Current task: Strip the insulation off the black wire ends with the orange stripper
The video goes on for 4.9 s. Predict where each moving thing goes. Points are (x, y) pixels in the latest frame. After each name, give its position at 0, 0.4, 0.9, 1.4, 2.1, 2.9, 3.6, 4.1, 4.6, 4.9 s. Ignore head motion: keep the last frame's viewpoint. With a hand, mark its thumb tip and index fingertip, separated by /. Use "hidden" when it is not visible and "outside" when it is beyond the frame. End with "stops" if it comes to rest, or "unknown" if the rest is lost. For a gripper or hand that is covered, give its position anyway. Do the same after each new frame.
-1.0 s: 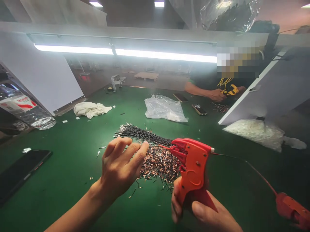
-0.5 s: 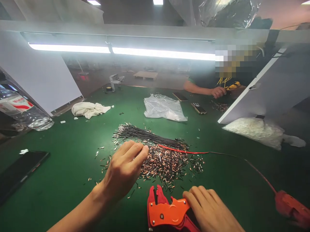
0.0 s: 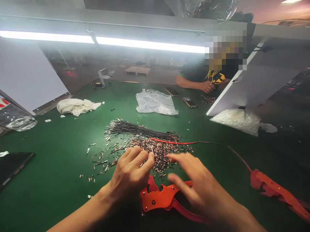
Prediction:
orange wire stripper: (166, 197) (166, 197) (166, 197) (166, 197) (166, 197) (166, 197) (167, 197) (171, 175) (184, 149) (176, 162)
left hand: (148, 159)/(154, 158) (156, 167)/(162, 164) (167, 179)/(164, 185) (168, 178)/(167, 184) (168, 177)/(168, 183) (150, 162)/(154, 162) (146, 155)/(149, 154) (142, 152)/(143, 151) (146, 159)/(151, 158) (149, 163)/(156, 160)
right hand: (171, 176)/(167, 162) (171, 167)/(166, 170) (172, 167)/(169, 173) (173, 165)/(171, 171) (173, 165)/(170, 170) (173, 156)/(169, 155) (185, 216)/(176, 182) (197, 198)/(184, 178) (189, 180)/(172, 164) (186, 197)/(165, 180)

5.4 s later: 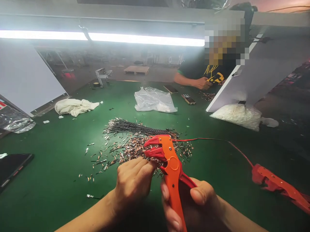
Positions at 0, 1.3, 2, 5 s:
orange wire stripper: (173, 164) (177, 145) (183, 145) (189, 145)
short black wire: hidden hidden (167, 166) (177, 163)
left hand: (150, 167)/(158, 166) (152, 160)/(155, 161) (156, 165)/(161, 168) (138, 208)/outside
right hand: (196, 197)/(167, 197) (179, 163)/(171, 167) (175, 164)/(175, 158) (181, 163)/(179, 157)

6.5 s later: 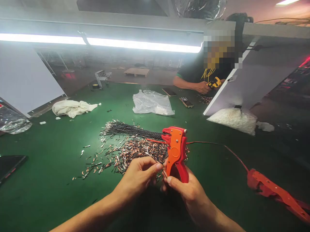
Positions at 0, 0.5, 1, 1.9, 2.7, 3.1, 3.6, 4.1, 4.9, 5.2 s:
orange wire stripper: (175, 153) (175, 151) (167, 170) (168, 177) (167, 177) (168, 178) (173, 182) (174, 177) (173, 171) (170, 174)
short black wire with metal terminal: hidden (132, 143) (115, 140) (116, 146) (117, 147) (117, 150) (118, 152) (122, 153) hidden hidden
left hand: (164, 164)/(161, 174) (144, 147)/(145, 145) (127, 139)/(132, 136) (130, 147)/(135, 143) (131, 148)/(134, 149) (134, 153)/(135, 153) (133, 155)/(135, 153) (138, 156)/(140, 155) (132, 154)/(141, 150) (133, 152)/(140, 152)
right hand: (166, 176)/(166, 172) (169, 180)/(165, 171) (164, 215)/(155, 196) (163, 224)/(155, 201) (166, 228)/(157, 206) (165, 225)/(157, 207) (162, 224)/(160, 210) (169, 219)/(169, 212) (166, 196)/(167, 197) (168, 208)/(169, 212)

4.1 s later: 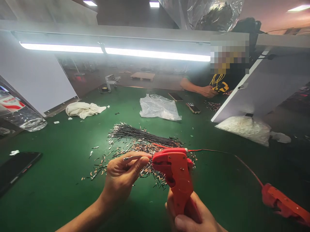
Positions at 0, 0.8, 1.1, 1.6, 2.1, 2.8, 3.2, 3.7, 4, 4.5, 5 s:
orange wire stripper: (183, 185) (182, 179) (179, 181) (178, 178) (178, 180) (180, 180) (183, 182) (184, 184) (184, 182) (183, 181) (183, 166)
left hand: (148, 160)/(150, 159) (141, 159)/(151, 155) (142, 156)/(149, 157) (139, 156)/(148, 154) (139, 157)/(149, 155) (136, 162)/(148, 159) (136, 168)/(146, 163) (139, 166)/(148, 163) (139, 166)/(148, 160) (145, 160)/(150, 163) (145, 161)/(151, 162)
right hand: (179, 230)/(177, 222) (175, 205)/(175, 206) (178, 218)/(178, 222) (176, 213)/(171, 214) (178, 216)/(173, 218) (180, 217)/(176, 220) (185, 228)/(179, 222) (179, 218)/(183, 220) (184, 217)/(186, 220) (177, 205)/(180, 214) (189, 188)/(171, 192)

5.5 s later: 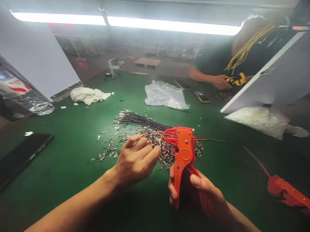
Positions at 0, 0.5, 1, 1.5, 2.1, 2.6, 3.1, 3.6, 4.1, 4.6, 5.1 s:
orange wire stripper: (185, 155) (180, 155) (177, 154) (178, 147) (158, 152) (157, 148) (155, 146) (158, 146) stops
short black wire: hidden hidden hidden hidden (172, 171) (170, 160) (166, 157) (171, 159) (171, 162) (171, 164) (171, 166)
left hand: (152, 151)/(157, 151) (151, 150)/(156, 150) (150, 148)/(155, 151) (169, 180)/(172, 186) (171, 174)/(171, 179) (167, 165)/(165, 172) (162, 160)/(161, 166) (166, 163)/(163, 168) unknown
right hand: (187, 174)/(170, 177) (186, 175)/(168, 178) (183, 178)/(166, 177) (186, 156)/(167, 163) (157, 184)/(169, 151) (160, 195)/(168, 157) (175, 178)/(173, 169) (174, 178)/(180, 197) (172, 172)/(172, 181) (178, 173)/(178, 177) (152, 179)/(168, 149)

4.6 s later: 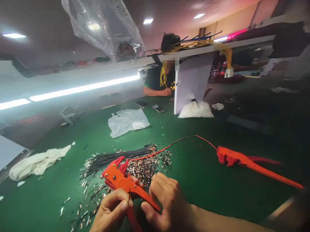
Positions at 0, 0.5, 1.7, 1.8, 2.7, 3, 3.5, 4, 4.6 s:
orange wire stripper: (125, 184) (127, 184) (149, 176) (149, 180) (151, 170) (153, 175) (152, 189) stops
right hand: (146, 201)/(152, 203) (135, 221)/(140, 178) (157, 204)/(142, 203) (158, 208)/(143, 207) (165, 215)/(142, 190) (166, 214)/(145, 194) (159, 226)/(146, 215) (157, 228)/(155, 221) (153, 222)/(157, 225)

